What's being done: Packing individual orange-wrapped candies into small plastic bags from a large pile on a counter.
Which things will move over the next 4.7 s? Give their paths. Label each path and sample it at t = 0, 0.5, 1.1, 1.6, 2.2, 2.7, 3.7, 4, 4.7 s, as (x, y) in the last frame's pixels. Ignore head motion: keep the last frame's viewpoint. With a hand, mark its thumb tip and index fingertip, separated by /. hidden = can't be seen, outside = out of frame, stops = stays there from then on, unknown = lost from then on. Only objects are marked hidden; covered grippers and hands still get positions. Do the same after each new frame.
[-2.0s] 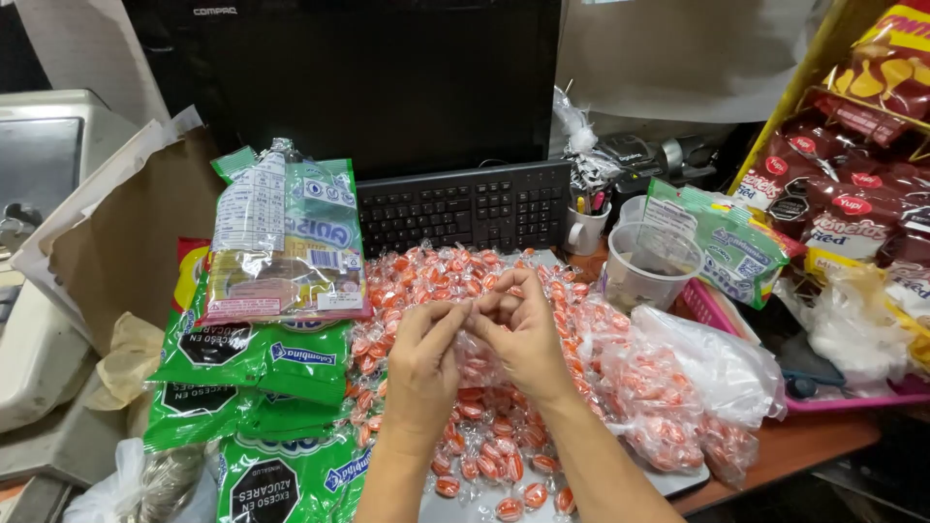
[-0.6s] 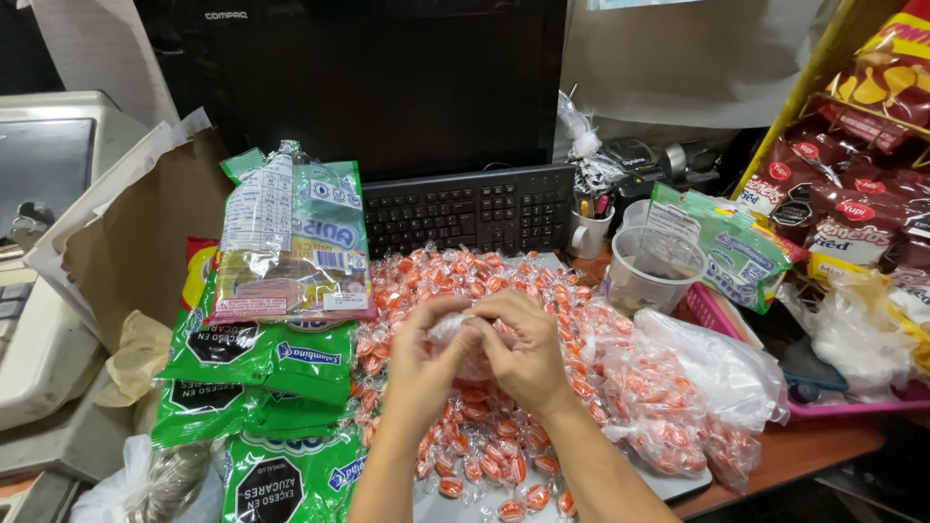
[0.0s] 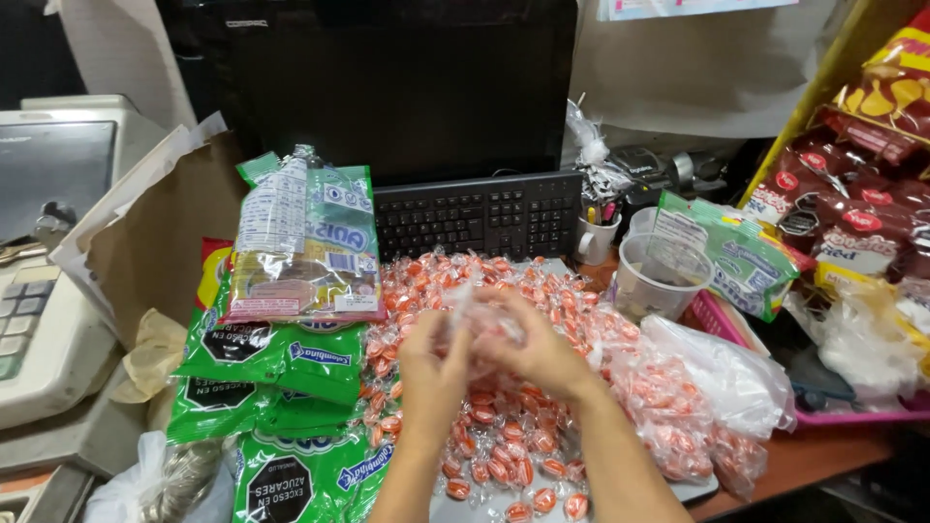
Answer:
knotted clear bag of candies: (481, 328) (471, 332) (470, 331) (470, 330) (470, 332) (470, 331) (625, 283) (691, 335) (719, 340)
bundle of empty plastic bags: (724, 373) (724, 373) (724, 373) (724, 373) (724, 373) (724, 373) (724, 373) (719, 379) (708, 391)
left hand: (467, 326)/(474, 335) (455, 319)/(468, 324) (449, 325)/(458, 340) (451, 323)/(456, 347) (453, 324)/(457, 347) (452, 323)/(457, 348) (445, 319)/(433, 312) (460, 326)/(451, 323) (665, 434)/(661, 436)
right hand: (472, 343)/(471, 298) (463, 342)/(450, 319) (461, 345)/(450, 319) (461, 348)/(452, 325) (463, 347)/(454, 329) (462, 349)/(452, 325) (633, 292)/(642, 264) (724, 360)/(712, 327) (752, 406)/(732, 400)

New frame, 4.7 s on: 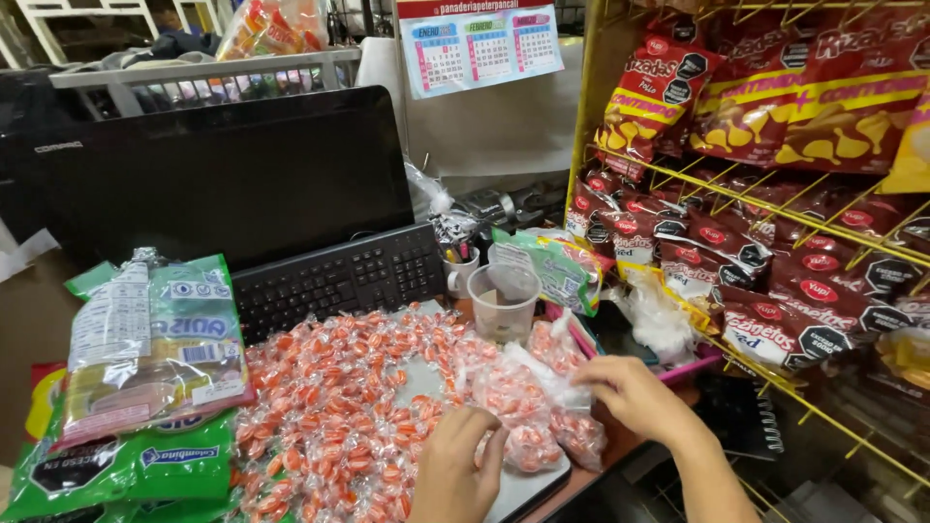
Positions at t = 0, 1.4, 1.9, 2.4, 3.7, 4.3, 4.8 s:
small clear plastic bag: hidden (585, 390) (441, 495) (395, 444) (377, 402) (345, 393) (335, 388)
bundle of empty plastic bags: (559, 385) (526, 360) (552, 379) stops
left hand: (503, 431)/(500, 434) (550, 418)/(569, 388) (430, 453)/(429, 440) (340, 419)/(337, 399) (329, 433)/(362, 401) (295, 415)/(313, 384) (302, 407)/(300, 385)
right hand: (584, 388)/(570, 387) (656, 349)/(691, 372) (435, 416)/(453, 416) (448, 405)/(440, 391) (407, 401)/(412, 385) (445, 502)/(460, 395) (381, 438)/(387, 389)

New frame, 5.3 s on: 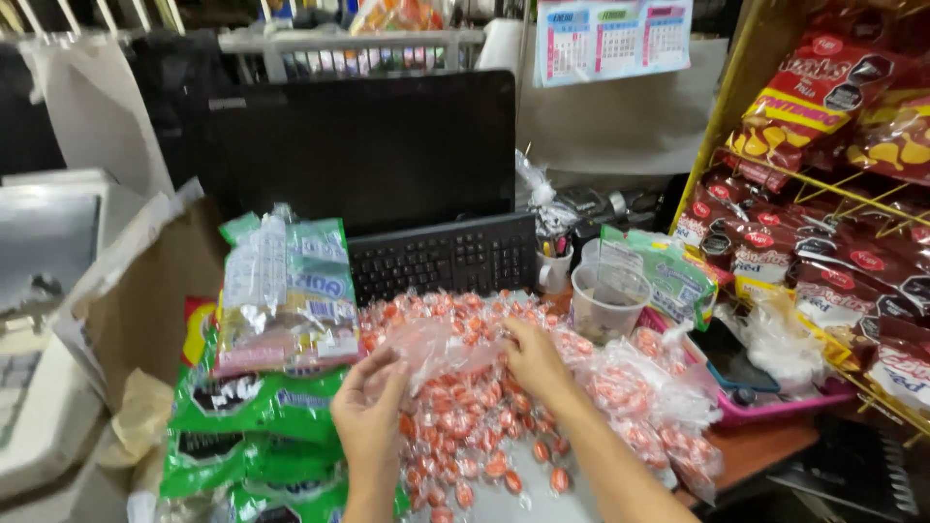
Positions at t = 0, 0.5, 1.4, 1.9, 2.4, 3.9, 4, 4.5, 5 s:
small clear plastic bag: (433, 350) (449, 359) (452, 356) (442, 382) (464, 361) (462, 380) (461, 379) (455, 360) (446, 359)
left hand: (405, 368)/(397, 353) (420, 369)/(430, 343) (460, 383)/(444, 367) (399, 387)/(382, 373) (438, 388)/(465, 370) (452, 380)/(456, 343) (452, 378)/(455, 341) (440, 379)/(426, 334) (440, 377)/(418, 332)
right hand: (502, 345)/(488, 340) (513, 319)/(512, 299) (488, 342)/(481, 339) (479, 386)/(477, 393) (502, 333)/(503, 338) (466, 373)/(463, 352) (461, 377)/(460, 354) (468, 401)/(470, 374) (501, 351)/(496, 338)

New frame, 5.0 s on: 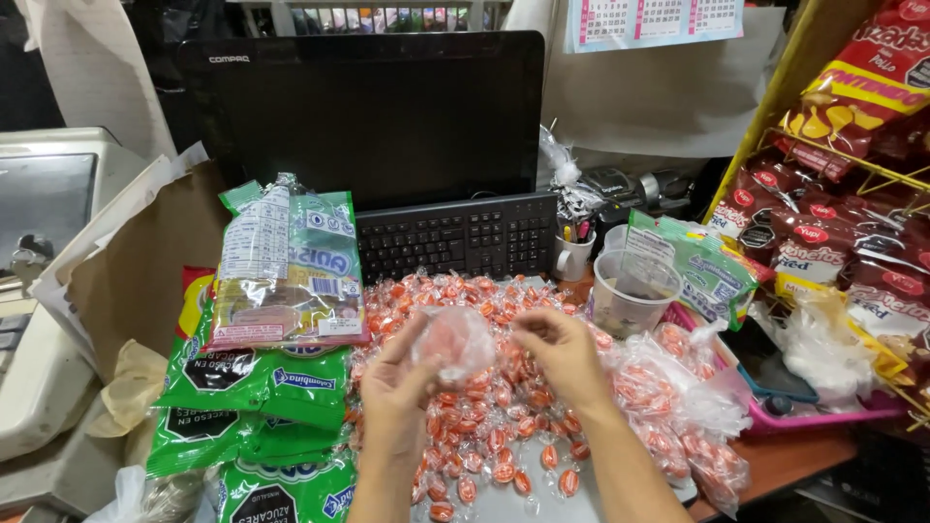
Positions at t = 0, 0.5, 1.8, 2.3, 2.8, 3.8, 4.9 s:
small clear plastic bag: (455, 344) (469, 354) (477, 360) (465, 356) stops
left hand: (448, 363)/(427, 313) (471, 373)/(449, 319) (482, 376)/(460, 322) (460, 366)/(437, 319) (470, 373)/(450, 319) (460, 368)/(437, 320) (460, 370)/(439, 321)
right hand: (514, 338)/(510, 324) (547, 309)/(561, 284) (500, 341)/(503, 320) (505, 363)/(498, 359) (491, 343)/(485, 322) (522, 343)/(522, 322) (533, 331)/(532, 325)

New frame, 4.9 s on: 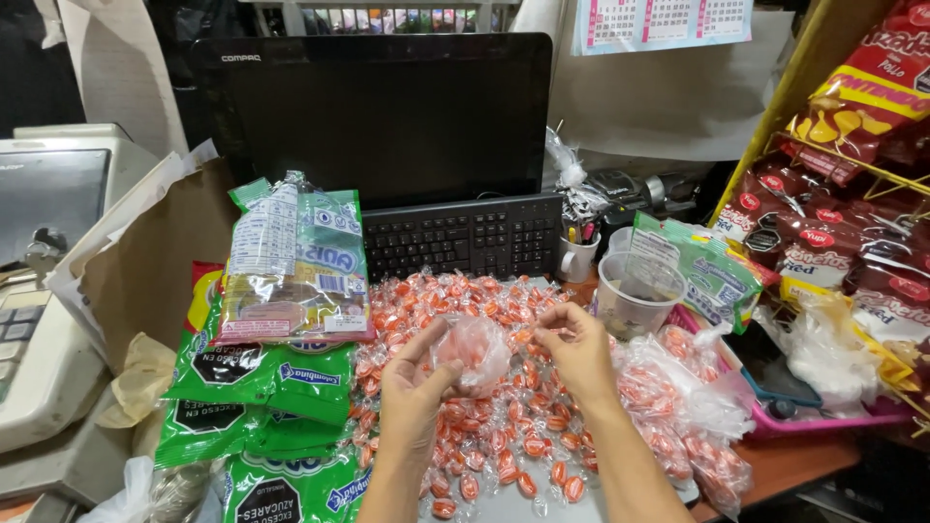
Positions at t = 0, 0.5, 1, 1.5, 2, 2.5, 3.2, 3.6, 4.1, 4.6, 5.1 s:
orange wrapped candy: (525, 337) (515, 315) hidden hidden hidden hidden hidden hidden hidden hidden hidden
right hand: (538, 330)/(536, 325) (534, 316)/(539, 310) (509, 378)/(505, 366) (501, 340)/(496, 336) (515, 378)/(498, 363) (537, 328)/(525, 315) (511, 341)/(507, 319) (508, 387)/(494, 368) (508, 377)/(513, 368) (528, 372)/(517, 376) (527, 327)/(533, 317)

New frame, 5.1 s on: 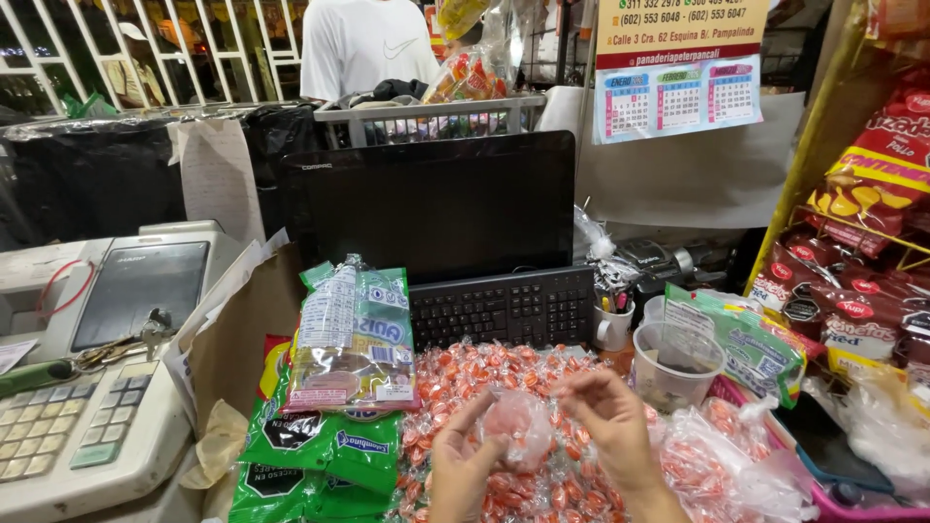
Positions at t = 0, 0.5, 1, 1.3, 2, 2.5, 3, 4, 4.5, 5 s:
right hand: (565, 399)/(570, 389) (525, 434)/(519, 413) (557, 413)/(555, 383) (555, 440)/(554, 439) (568, 436)/(565, 440) (547, 413)/(551, 411) (567, 448)/(554, 451) (551, 445)/(541, 425) (574, 387)/(570, 381) (553, 453)/(549, 450)

